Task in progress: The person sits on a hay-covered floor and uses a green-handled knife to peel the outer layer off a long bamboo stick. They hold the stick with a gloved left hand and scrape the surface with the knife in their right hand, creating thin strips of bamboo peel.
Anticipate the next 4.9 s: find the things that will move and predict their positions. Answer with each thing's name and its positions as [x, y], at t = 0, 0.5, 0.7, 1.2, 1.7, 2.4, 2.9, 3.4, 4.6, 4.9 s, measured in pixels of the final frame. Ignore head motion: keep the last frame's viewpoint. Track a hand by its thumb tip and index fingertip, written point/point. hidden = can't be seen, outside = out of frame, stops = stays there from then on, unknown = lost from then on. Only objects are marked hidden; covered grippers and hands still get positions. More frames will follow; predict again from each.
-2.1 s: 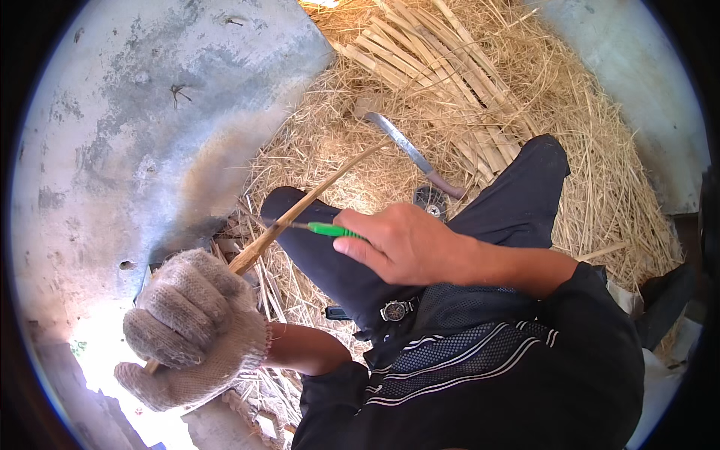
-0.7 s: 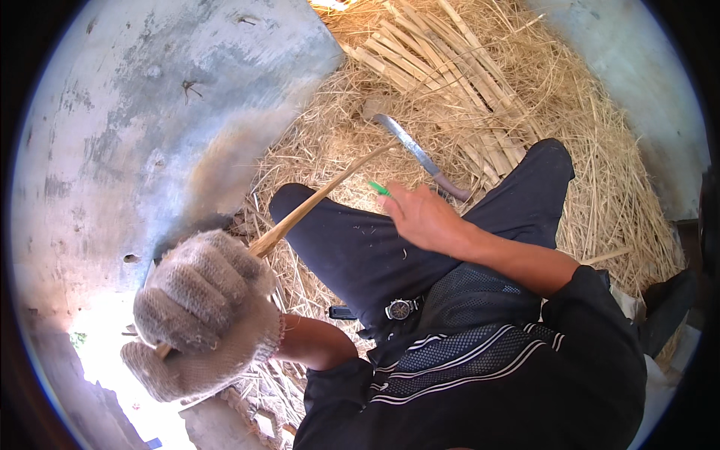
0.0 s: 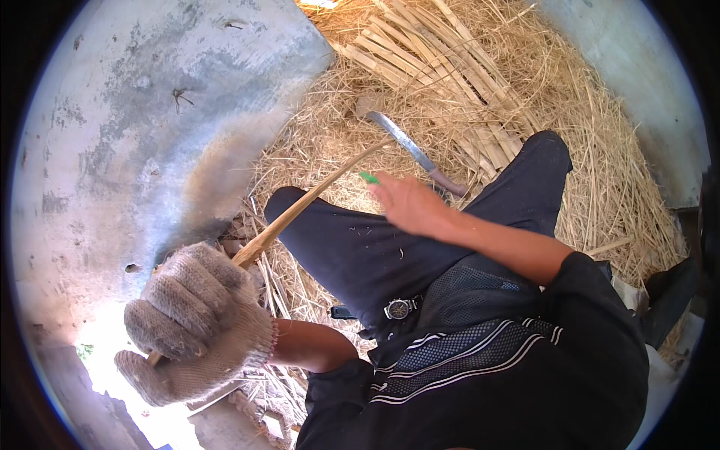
long bamboo stick: [288, 216] [298, 203] [298, 207] [290, 208] [287, 203] [276, 199] [281, 210] [285, 214] [297, 192] [280, 192]
green-handled knife: [367, 177] [391, 166] [363, 174] [378, 163] [396, 159] [393, 150] [347, 176] [356, 176] [405, 161] [385, 180]
left hand: [119, 352]/[188, 359] [118, 355]/[188, 351] [124, 352]/[189, 357] [119, 321]/[177, 340] [109, 313]/[166, 332] [102, 310]/[162, 324] [111, 319]/[176, 340] [105, 317]/[170, 337] [102, 320]/[170, 334] [95, 300]/[157, 320]
right hand: [372, 193]/[378, 187] [388, 169]/[393, 167] [370, 184]/[375, 181] [379, 172]/[389, 169] [396, 167]/[404, 167] [397, 159]/[406, 160] [356, 189]/[369, 185] [363, 189]/[376, 185] [401, 171]/[406, 167] [394, 193]/[399, 194]

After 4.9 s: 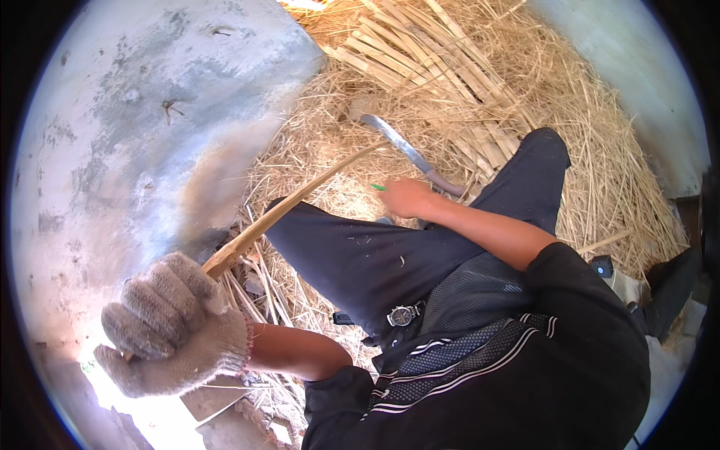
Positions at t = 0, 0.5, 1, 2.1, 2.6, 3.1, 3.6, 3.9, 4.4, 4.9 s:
long bamboo stick: [270, 218] [270, 247] [250, 284] [293, 286] [294, 276] [292, 277] [272, 281] [277, 292] [280, 285] [278, 283]
green-handled knife: [378, 188] [308, 248] [338, 208] [354, 222] [347, 218] [367, 208] [318, 261] [327, 259] [357, 218] [353, 210]
left hand: [96, 342]/[160, 355] [153, 399]/[193, 379] [158, 384]/[200, 373] [185, 431]/[240, 404] [174, 418]/[234, 397] [167, 403]/[226, 383] [149, 387]/[204, 372] [169, 415]/[225, 386] [163, 400]/[224, 378] [156, 397]/[217, 382]
right hand: [389, 201]/[393, 201] [331, 266]/[346, 254] [352, 234]/[365, 222] [363, 237]/[376, 238] [357, 232]/[367, 227] [371, 222]/[386, 218] [338, 278]/[358, 268] [341, 284]/[358, 271] [360, 238]/[376, 231] [362, 222]/[375, 220]

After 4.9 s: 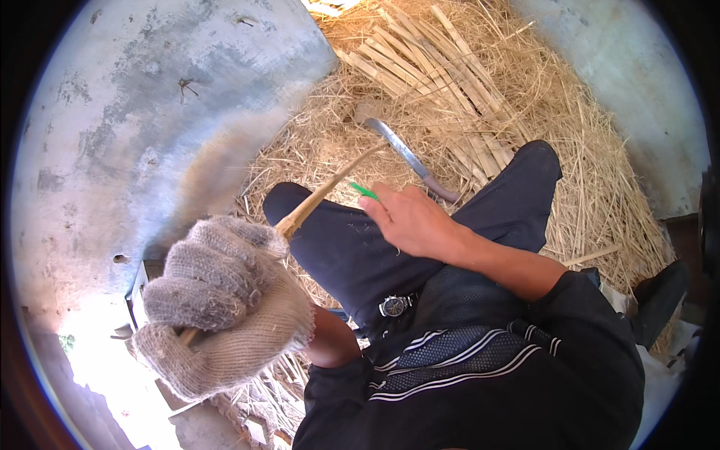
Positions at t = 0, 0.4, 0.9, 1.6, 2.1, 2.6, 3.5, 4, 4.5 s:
long bamboo stick: [302, 211] [291, 210] [290, 203] [274, 193] [274, 195] [269, 197] [291, 192] [276, 219] [311, 222]
green-handled knife: [360, 189] [353, 191] [370, 178] [362, 172] [367, 173] [331, 191] [332, 191] [332, 189] [341, 206]
left hand: [142, 320]/[214, 316] [138, 309]/[201, 308] [131, 323]/[204, 316] [125, 279]/[178, 300] [117, 278]/[171, 297] [113, 275]/[169, 295] [131, 267]/[186, 299] [117, 280]/[179, 294] [147, 297]/[214, 310]
right hand: [368, 200]/[379, 202] [357, 203]/[371, 205] [370, 188]/[382, 191] [362, 183]/[379, 184] [367, 181]/[382, 185] [341, 198]/[360, 200] [339, 204]/[354, 202] [339, 209]/[347, 201] [354, 224]/[370, 216]

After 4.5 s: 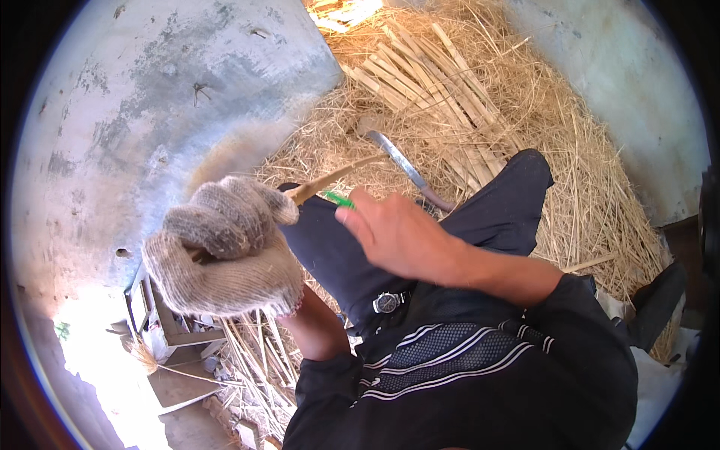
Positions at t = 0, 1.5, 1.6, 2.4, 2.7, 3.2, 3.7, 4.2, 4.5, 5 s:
long bamboo stick: [308, 189] [318, 179] [319, 176] [311, 176] [309, 181] [313, 173] [304, 178] [319, 173] [302, 172] [308, 172]
green-handled knife: [336, 199] [337, 199] [350, 188] [365, 186] [339, 205] [364, 180] [321, 194] [389, 167] [339, 181] [341, 189]
left hand: [163, 238]/[219, 258] [163, 223]/[222, 260] [165, 218]/[224, 255] [153, 234]/[219, 256] [154, 234]/[227, 264] [153, 215]/[209, 251] [154, 206]/[204, 249] [156, 193]/[214, 238] [149, 195]/[199, 242] [153, 209]/[212, 258]
right hand: [348, 215]/[363, 210] [351, 211]/[365, 212] [358, 204]/[372, 204] [366, 199]/[384, 210] [353, 215]/[364, 210] [365, 193]/[375, 191] [343, 207]/[352, 198] [384, 186]/[391, 182] [349, 200]/[358, 192] [357, 205]/[367, 199]

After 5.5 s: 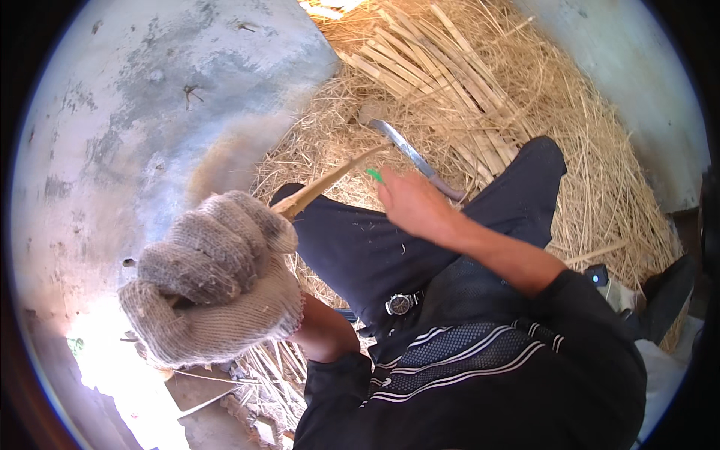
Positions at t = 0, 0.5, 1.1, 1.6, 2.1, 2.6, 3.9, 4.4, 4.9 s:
long bamboo stick: [306, 196] [299, 193] [323, 188] [322, 189] [317, 185] [304, 173] [278, 189] [300, 169] [307, 169]
green-handled knife: [374, 174] [346, 188] [400, 161] [355, 176] [347, 177] [387, 164] [336, 183] [379, 160] [418, 166]
left hand: [135, 261]/[208, 301] [134, 256]/[196, 289] [136, 246]/[206, 286] [138, 250]/[205, 284] [134, 246]/[200, 288] [124, 224]/[175, 268] [120, 236]/[164, 274] [119, 231]/[164, 269] [114, 220]/[166, 272]
right hand: [379, 189]/[386, 181] [356, 206]/[368, 196] [399, 171]/[400, 161] [364, 191]/[369, 178] [364, 188]/[371, 181] [392, 179]/[393, 174] [356, 197]/[364, 190] [381, 180]/[385, 172] [419, 174]/[421, 169]

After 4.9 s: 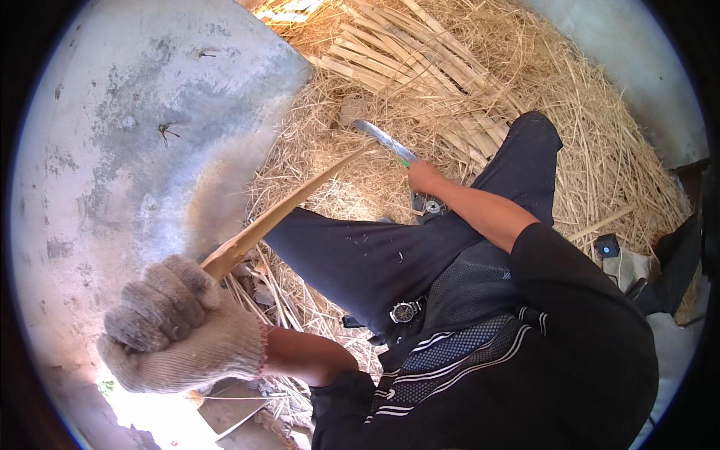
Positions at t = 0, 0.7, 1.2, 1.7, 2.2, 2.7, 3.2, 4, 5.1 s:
long bamboo stick: [267, 223] [265, 225] [262, 227] [266, 244] [269, 234] [270, 241] [270, 225] [272, 257] [272, 252]
green-handled knife: [405, 163] [337, 179] [378, 165] [339, 206] [364, 186] [340, 192] [390, 158] [346, 203] [359, 192]
left hand: [108, 316]/[163, 350] [116, 337]/[173, 361] [123, 361]/[189, 367] [150, 380]/[205, 375] [137, 372]/[207, 376] [138, 379]/[207, 381] [130, 369]/[191, 365] [154, 380]/[206, 369] [174, 400]/[212, 380]
right hand: [407, 172]/[408, 166] [349, 191]/[355, 183] [375, 179]/[386, 179] [354, 221]/[364, 212] [364, 207]/[376, 201] [352, 206]/[362, 200] [385, 173]/[393, 173] [351, 221]/[365, 212] [355, 217]/[367, 210]

